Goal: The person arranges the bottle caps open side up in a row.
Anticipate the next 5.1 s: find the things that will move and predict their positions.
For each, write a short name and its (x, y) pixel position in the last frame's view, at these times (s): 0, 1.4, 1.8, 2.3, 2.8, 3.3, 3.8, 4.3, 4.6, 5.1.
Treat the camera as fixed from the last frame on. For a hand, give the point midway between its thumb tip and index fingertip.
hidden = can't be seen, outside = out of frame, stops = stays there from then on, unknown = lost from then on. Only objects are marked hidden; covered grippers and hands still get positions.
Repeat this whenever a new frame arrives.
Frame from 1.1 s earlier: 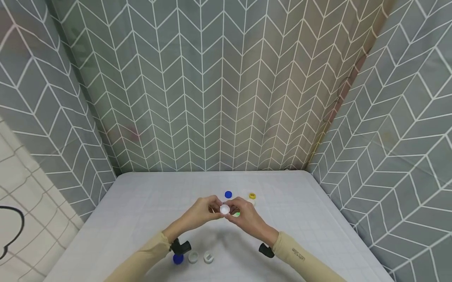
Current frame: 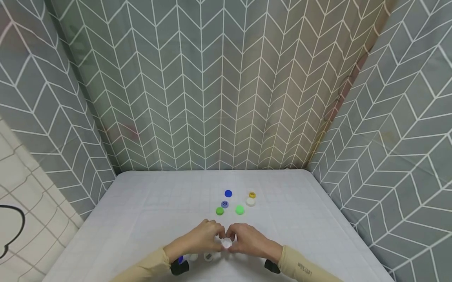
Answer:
white bottle cap: (227, 243) (227, 253) stops
green bottle cap: (220, 211) (220, 211) (220, 211) (220, 211) (219, 210) (219, 210) (219, 209) (222, 205) (224, 203) (225, 202)
left hand: (223, 249) (223, 258) (220, 230) (214, 210) (215, 214) (216, 214) (217, 214) (220, 209) (222, 207) (224, 207)
right hand: (226, 248) (224, 257) (223, 231) (224, 210) (221, 213) (220, 215) (220, 213) (222, 209) (223, 207) (224, 204)

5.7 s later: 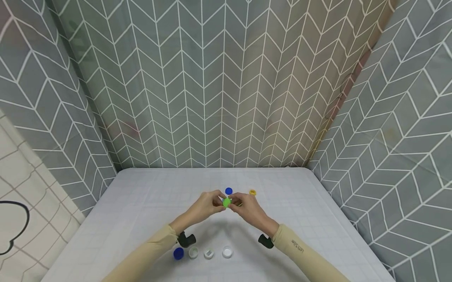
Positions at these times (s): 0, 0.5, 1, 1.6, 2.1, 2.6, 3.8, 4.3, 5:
green bottle cap: (227, 202) (228, 196) (228, 195) (230, 199) (235, 214) (240, 235) (240, 247) stops
left hand: (225, 206) (225, 198) (227, 197) (229, 203) (233, 219) (238, 241) (240, 253) (236, 230) (231, 208)
right hand: (226, 204) (228, 199) (227, 198) (228, 202) (233, 219) (239, 240) (239, 252) (235, 231) (244, 208)

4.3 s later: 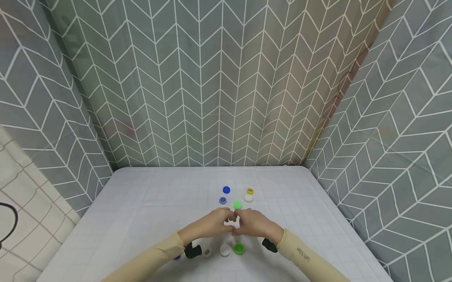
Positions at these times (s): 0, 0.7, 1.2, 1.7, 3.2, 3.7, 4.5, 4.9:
left hand: (234, 229) (229, 207) (230, 206) (232, 209) (234, 211) (233, 208) stops
right hand: (233, 230) (242, 207) (241, 207) (241, 208) (237, 209) (236, 207) (234, 203) (233, 203)

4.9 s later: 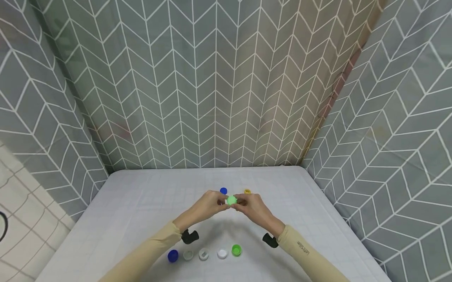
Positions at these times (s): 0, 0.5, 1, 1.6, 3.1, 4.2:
light green bottle cap: (231, 201) (231, 196) (231, 195) (233, 196) (236, 202) (248, 239)
left hand: (229, 206) (229, 201) (228, 195) (228, 194) (235, 204) (251, 236)
right hand: (230, 204) (230, 199) (229, 198) (230, 198) (234, 207) (249, 246)

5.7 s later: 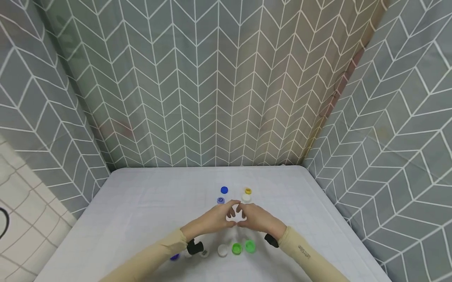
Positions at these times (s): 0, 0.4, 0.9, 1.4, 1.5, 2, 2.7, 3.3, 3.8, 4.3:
left hand: (237, 215) (221, 201) (214, 203) (217, 206) (217, 206) (218, 207) (222, 205) (225, 199) stops
right hand: (236, 222) (230, 207) (223, 203) (222, 206) (222, 206) (222, 206) (225, 204) (227, 198) stops

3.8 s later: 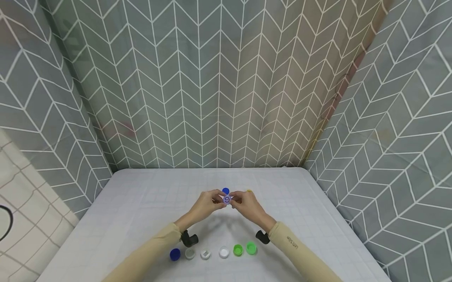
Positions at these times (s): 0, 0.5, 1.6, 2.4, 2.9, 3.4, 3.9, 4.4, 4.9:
translucent blue bottle cap: (227, 200) (227, 198) (227, 199) (242, 208) (258, 224) (267, 241) (264, 247) stops
left hand: (225, 202) (225, 200) (226, 202) (241, 213) (257, 230) (265, 248) (262, 253) (262, 253) (255, 235)
right hand: (227, 201) (227, 199) (226, 201) (240, 212) (258, 229) (268, 247) (265, 252) (264, 252) (255, 234)

